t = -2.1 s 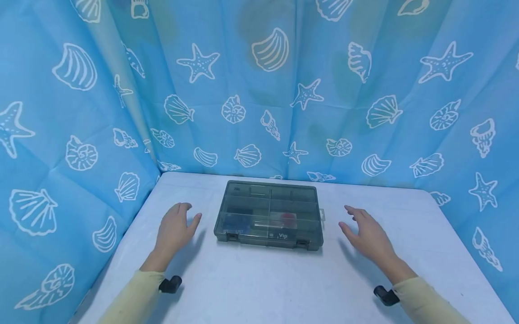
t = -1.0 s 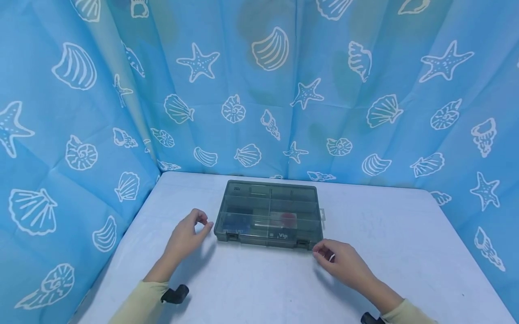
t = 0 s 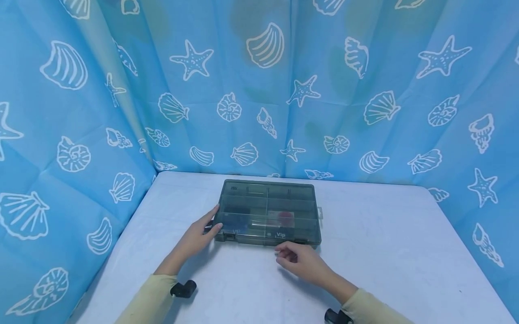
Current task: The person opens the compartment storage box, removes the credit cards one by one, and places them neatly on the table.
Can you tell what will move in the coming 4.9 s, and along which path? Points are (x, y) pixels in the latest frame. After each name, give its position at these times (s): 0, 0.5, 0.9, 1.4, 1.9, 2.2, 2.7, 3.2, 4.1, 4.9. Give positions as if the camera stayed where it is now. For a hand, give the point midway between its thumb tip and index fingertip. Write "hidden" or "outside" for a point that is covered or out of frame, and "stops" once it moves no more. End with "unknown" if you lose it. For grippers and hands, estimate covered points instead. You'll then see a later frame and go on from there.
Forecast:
right hand: (278, 251) (266, 247) (256, 246) (244, 245) (236, 242) (234, 240) (234, 236) (233, 236) (233, 240) (243, 242)

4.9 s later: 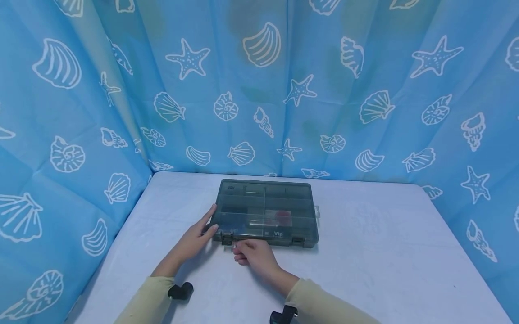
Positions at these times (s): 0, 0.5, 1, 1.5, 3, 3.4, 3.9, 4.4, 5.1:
right hand: (241, 241) (255, 242) (271, 244) (282, 245) (297, 240) (296, 245) (296, 245) (302, 245) (318, 241)

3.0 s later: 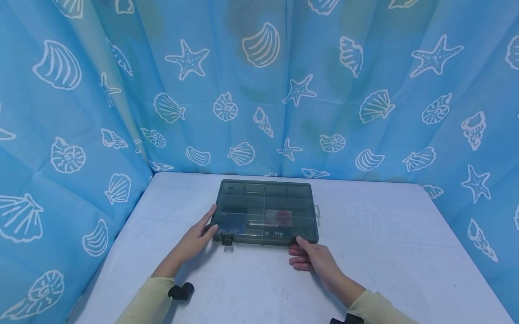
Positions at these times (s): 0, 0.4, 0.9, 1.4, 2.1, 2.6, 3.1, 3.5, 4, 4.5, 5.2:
right hand: (297, 240) (296, 245) (296, 245) (302, 245) (318, 241) (320, 225) (312, 228) (312, 228) (314, 229) (315, 230) (316, 233)

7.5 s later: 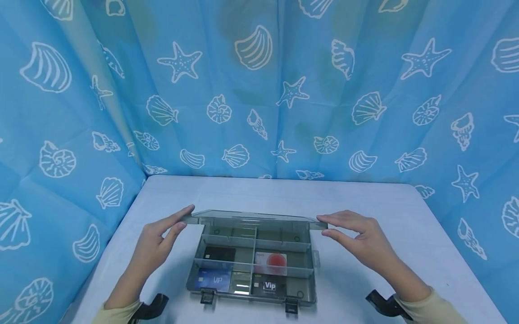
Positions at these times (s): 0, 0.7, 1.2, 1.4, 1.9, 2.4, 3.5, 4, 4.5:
translucent gray-green compartment storage box: (254, 257) (255, 251) (255, 245) (255, 242) (256, 238) (256, 234) (256, 233) (256, 235) (255, 240)
left hand: (196, 212) (199, 199) (203, 184) (206, 179) (207, 173) (209, 178) (214, 197) (216, 203) (216, 208)
right hand: (322, 221) (320, 204) (318, 190) (318, 185) (320, 183) (317, 189) (310, 202) (309, 206) (309, 211)

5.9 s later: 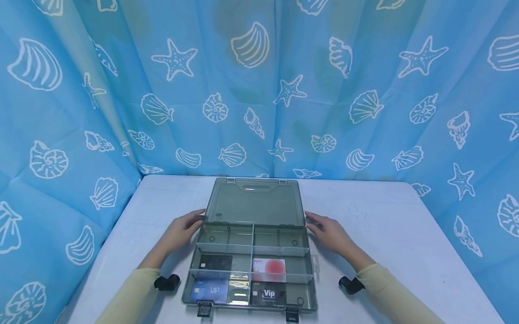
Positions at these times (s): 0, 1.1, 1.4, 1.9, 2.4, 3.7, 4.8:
left hand: (211, 212) (209, 225) (210, 231) (211, 240) (212, 247) (212, 248) unknown
right hand: (308, 216) (310, 231) (309, 234) (306, 240) (303, 245) (288, 256) (284, 255)

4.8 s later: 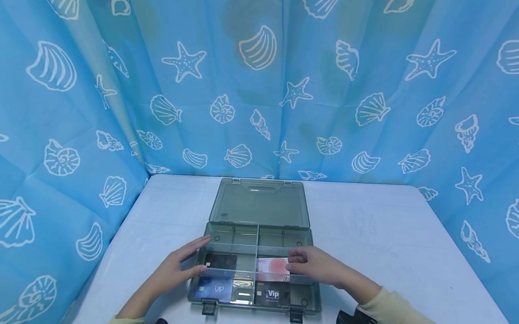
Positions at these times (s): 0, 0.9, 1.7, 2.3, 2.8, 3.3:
right hand: (288, 256) (290, 253) (284, 243) (275, 250) (274, 250) (280, 251)

